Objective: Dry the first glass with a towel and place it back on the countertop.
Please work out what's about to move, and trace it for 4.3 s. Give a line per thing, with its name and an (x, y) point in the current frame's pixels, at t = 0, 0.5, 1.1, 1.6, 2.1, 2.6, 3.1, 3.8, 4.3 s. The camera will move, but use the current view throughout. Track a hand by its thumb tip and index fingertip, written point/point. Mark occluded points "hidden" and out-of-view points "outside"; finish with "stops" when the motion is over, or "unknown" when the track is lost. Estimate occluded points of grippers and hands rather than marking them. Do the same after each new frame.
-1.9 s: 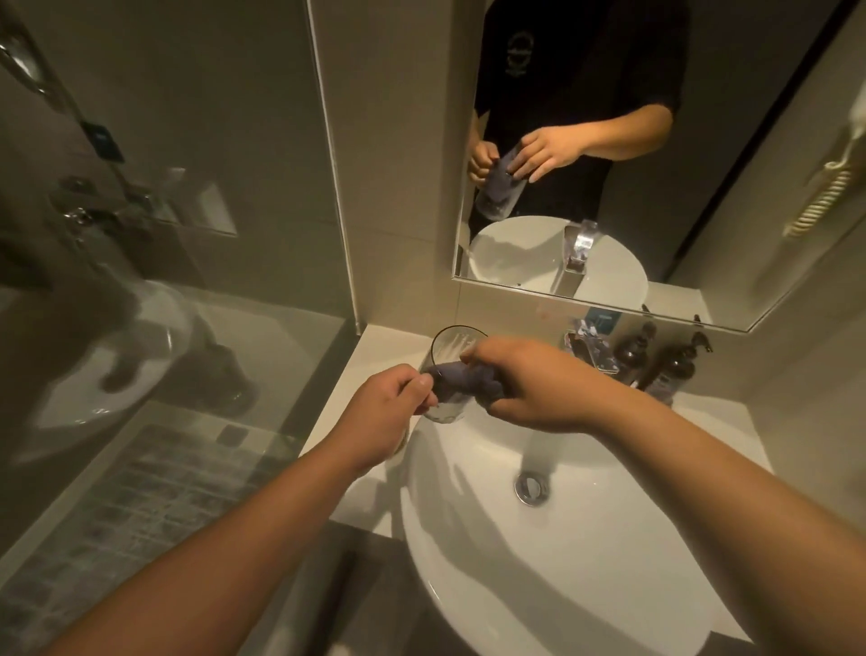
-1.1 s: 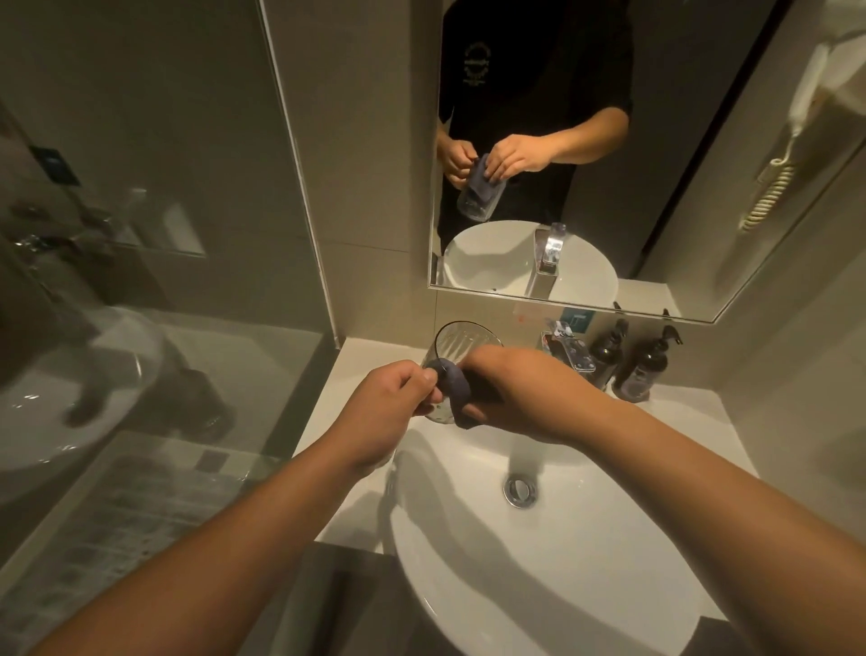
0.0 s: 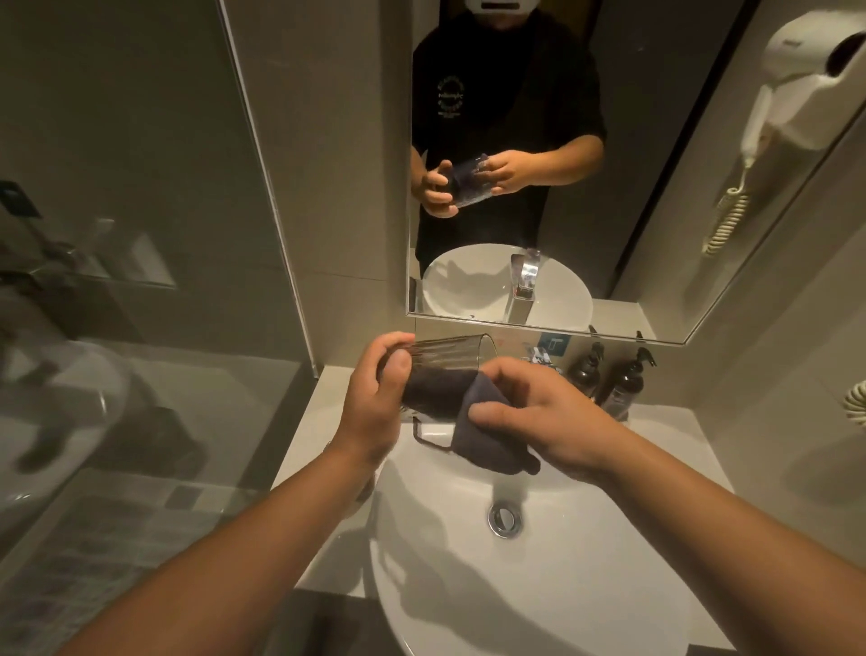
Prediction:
clear glass mug with handle: (444, 377) (448, 381) (454, 361) (471, 370) (479, 370) (471, 378) (473, 357) (475, 374) (455, 343)
dark purple-gray towel: (479, 419) (478, 415) (486, 390) (490, 399) (498, 403) (501, 402) (506, 395) (504, 402) (557, 343)
left hand: (404, 352)/(418, 337) (403, 330)/(450, 357) (426, 310)/(453, 329) (466, 339)/(464, 329) (462, 346)/(460, 333) (443, 327)/(476, 362) (445, 340)/(455, 317) (462, 349)/(460, 335) (410, 333)/(449, 339)
right hand: (470, 410)/(467, 395) (468, 418)/(475, 398) (473, 382)/(485, 368) (504, 366)/(485, 361) (509, 370)/(499, 371) (488, 395)/(501, 381) (505, 353)/(499, 358) (500, 354)/(502, 367) (558, 353)/(581, 324)

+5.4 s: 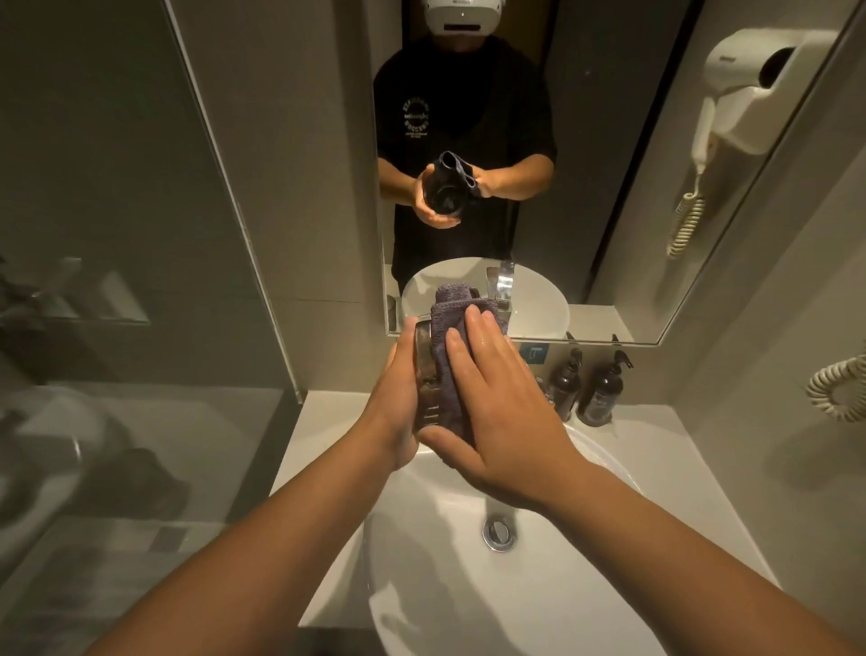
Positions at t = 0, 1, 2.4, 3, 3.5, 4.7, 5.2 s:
clear glass mug with handle: (434, 375) (454, 350) (447, 366) (448, 349) (440, 355) (397, 296) (402, 318)
dark purple-gray towel: (457, 338) (498, 329) (473, 330) (485, 313) (466, 324) (527, 372) (472, 353)
left hand: (413, 315)/(461, 325) (393, 293)/(455, 313) (427, 294)/(472, 308) (409, 292)/(455, 307) (405, 291)/(471, 302) (347, 257)/(376, 273) (366, 281)/(398, 297)
right hand: (418, 414)/(447, 326) (485, 351)/(507, 285) (478, 359)/(488, 295) (494, 337)/(501, 275) (488, 346)/(475, 291) (562, 375)/(549, 337) (489, 399)/(469, 355)

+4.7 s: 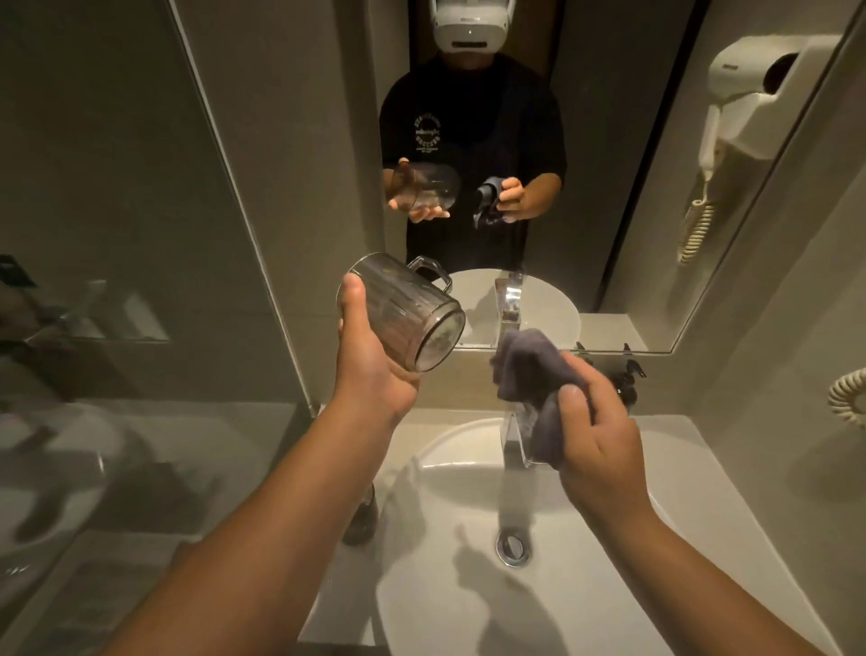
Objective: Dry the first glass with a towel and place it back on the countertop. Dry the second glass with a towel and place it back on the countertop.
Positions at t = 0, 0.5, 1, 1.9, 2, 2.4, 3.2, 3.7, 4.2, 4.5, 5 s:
clear glass mug with handle: (403, 311) (408, 333) (469, 361) (453, 374) (439, 379) (386, 456) (409, 623) outside (295, 577) (309, 462) (362, 409)
dark purple-gray towel: (536, 384) (481, 366) (522, 344) (503, 354) (513, 398) (514, 532) outside outside stops
left hand: (354, 275)/(383, 289) (373, 297)/(404, 312) (441, 332)/(471, 338) (418, 343)/(461, 351) (395, 352)/(440, 359) (394, 455)/(380, 401) outside/(420, 567) outside (271, 626)/(260, 570) (283, 497)/(258, 467) (287, 604)/(292, 593)
right hand: (568, 387)/(552, 350) (495, 413)/(474, 368) (537, 375)/(532, 311) (520, 365)/(508, 316) (524, 388)/(502, 357) (524, 521)/(512, 535) outside outside (296, 612)/(306, 633) (320, 485)/(326, 505) (358, 412)/(358, 426)

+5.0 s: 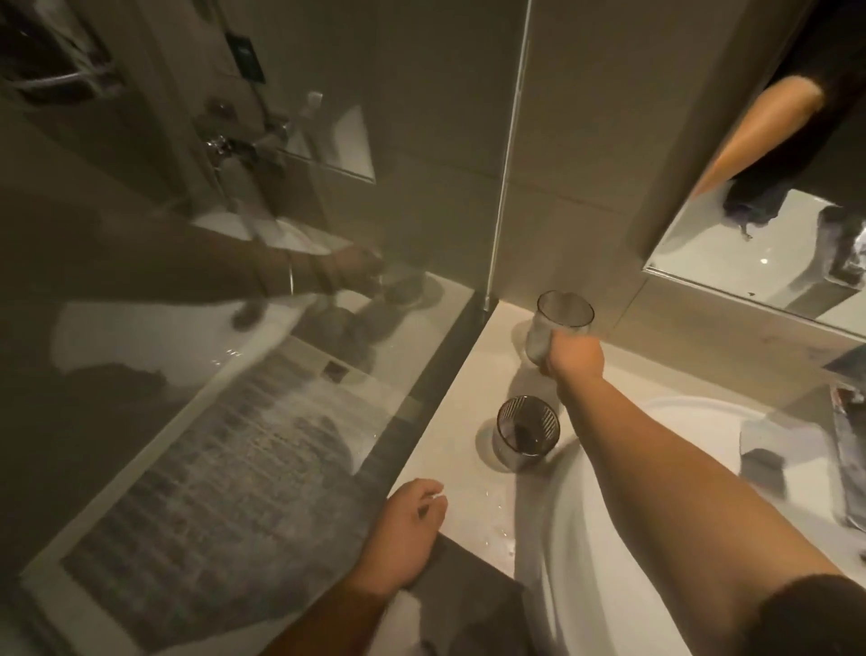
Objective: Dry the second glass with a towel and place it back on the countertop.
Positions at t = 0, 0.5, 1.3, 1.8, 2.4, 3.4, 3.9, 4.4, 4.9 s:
ribbed smoky glass tumbler: (525, 431) (525, 431) (571, 446) (635, 641) outside outside outside outside outside
left hand: (440, 498)/(443, 487) (491, 460)/(480, 430) (579, 506)/(559, 394) outside/(630, 561) outside/(666, 630) outside/(788, 642) (814, 633)/outside outside outside
right hand: (556, 330)/(554, 347) (531, 387)/(546, 379) (555, 506)/(594, 411) outside outside outside outside outside outside

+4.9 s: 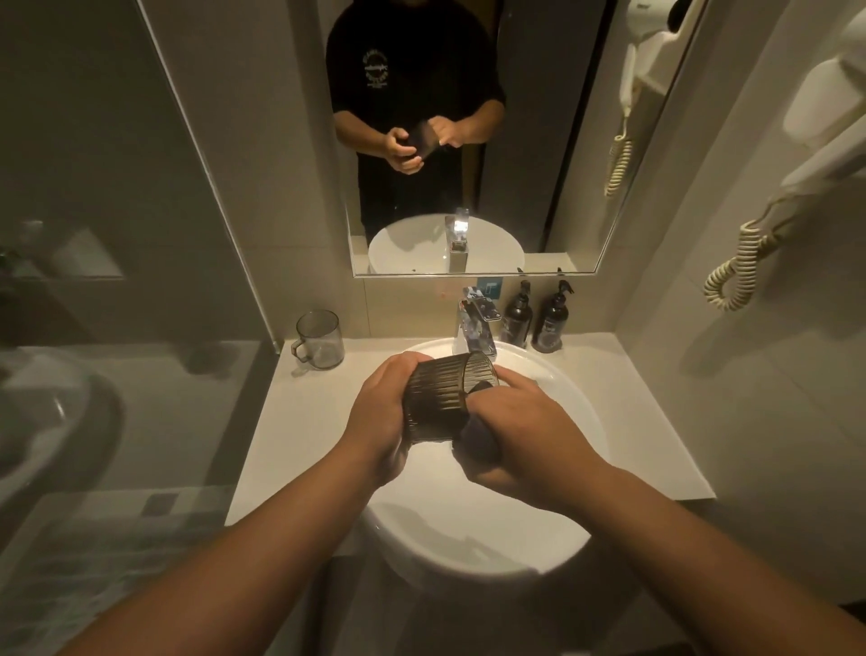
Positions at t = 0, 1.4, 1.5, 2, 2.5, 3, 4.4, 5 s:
ribbed smoky glass tumbler: (448, 396) (456, 374) (461, 372) (467, 360) (479, 351) (476, 348) (469, 343) (468, 356)
dark purple-gray towel: (472, 430) (487, 404) (488, 405) (503, 382) (516, 363) (509, 361) (510, 358) (516, 369)
left hand: (416, 356)/(438, 362) (425, 315)/(467, 341) (435, 317)/(468, 344) (439, 300)/(474, 324) (449, 315)/(465, 310) (440, 312)/(457, 311) (450, 316)/(458, 303) (454, 337)/(459, 320)
right hand: (459, 460)/(467, 438) (469, 420)/(481, 402) (470, 421)/(487, 408) (469, 400)/(480, 376) (475, 366)/(475, 345) (468, 379)/(472, 352) (475, 362)/(472, 344) (484, 337)/(478, 347)

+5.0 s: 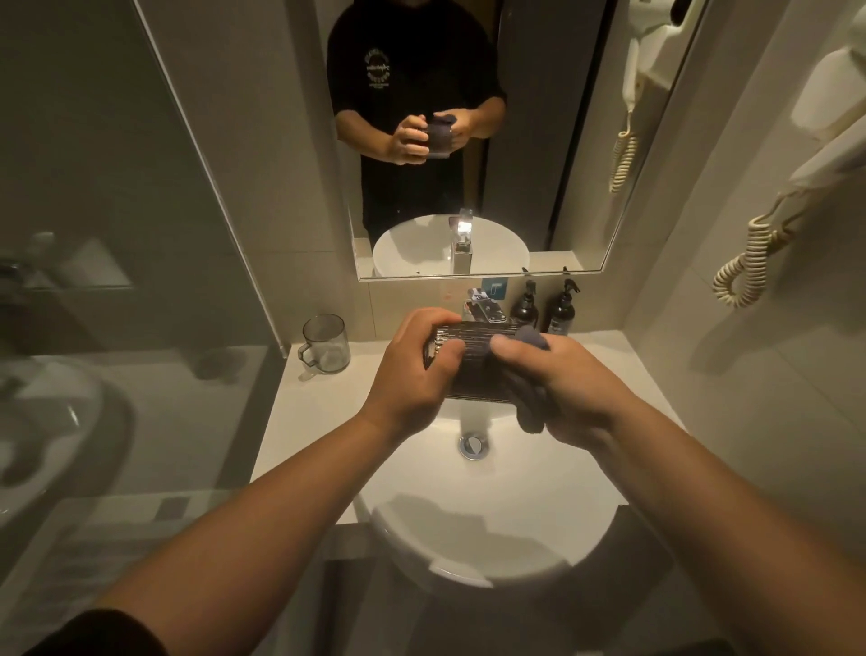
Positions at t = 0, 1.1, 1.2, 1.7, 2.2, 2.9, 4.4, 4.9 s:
ribbed smoky glass tumbler: (472, 360) (460, 350) (459, 356) (466, 352) (473, 356) (477, 347) (469, 341) (471, 334)
dark purple-gray towel: (521, 373) (489, 319) (488, 320) (505, 333) (509, 327) (522, 321) (503, 304) (512, 308)
left hand: (458, 341)/(463, 324) (447, 299)/(475, 305) (447, 300)/(487, 308) (419, 292)/(486, 316) (439, 288)/(502, 315) (427, 281)/(505, 308) (424, 282)/(471, 307) (418, 272)/(490, 295)
right hand: (489, 341)/(482, 351) (492, 386)/(490, 298) (472, 378)/(490, 297) (518, 325)/(505, 280) (519, 337)/(521, 278) (539, 317)/(526, 268) (515, 321)/(518, 269) (530, 306)/(521, 259)

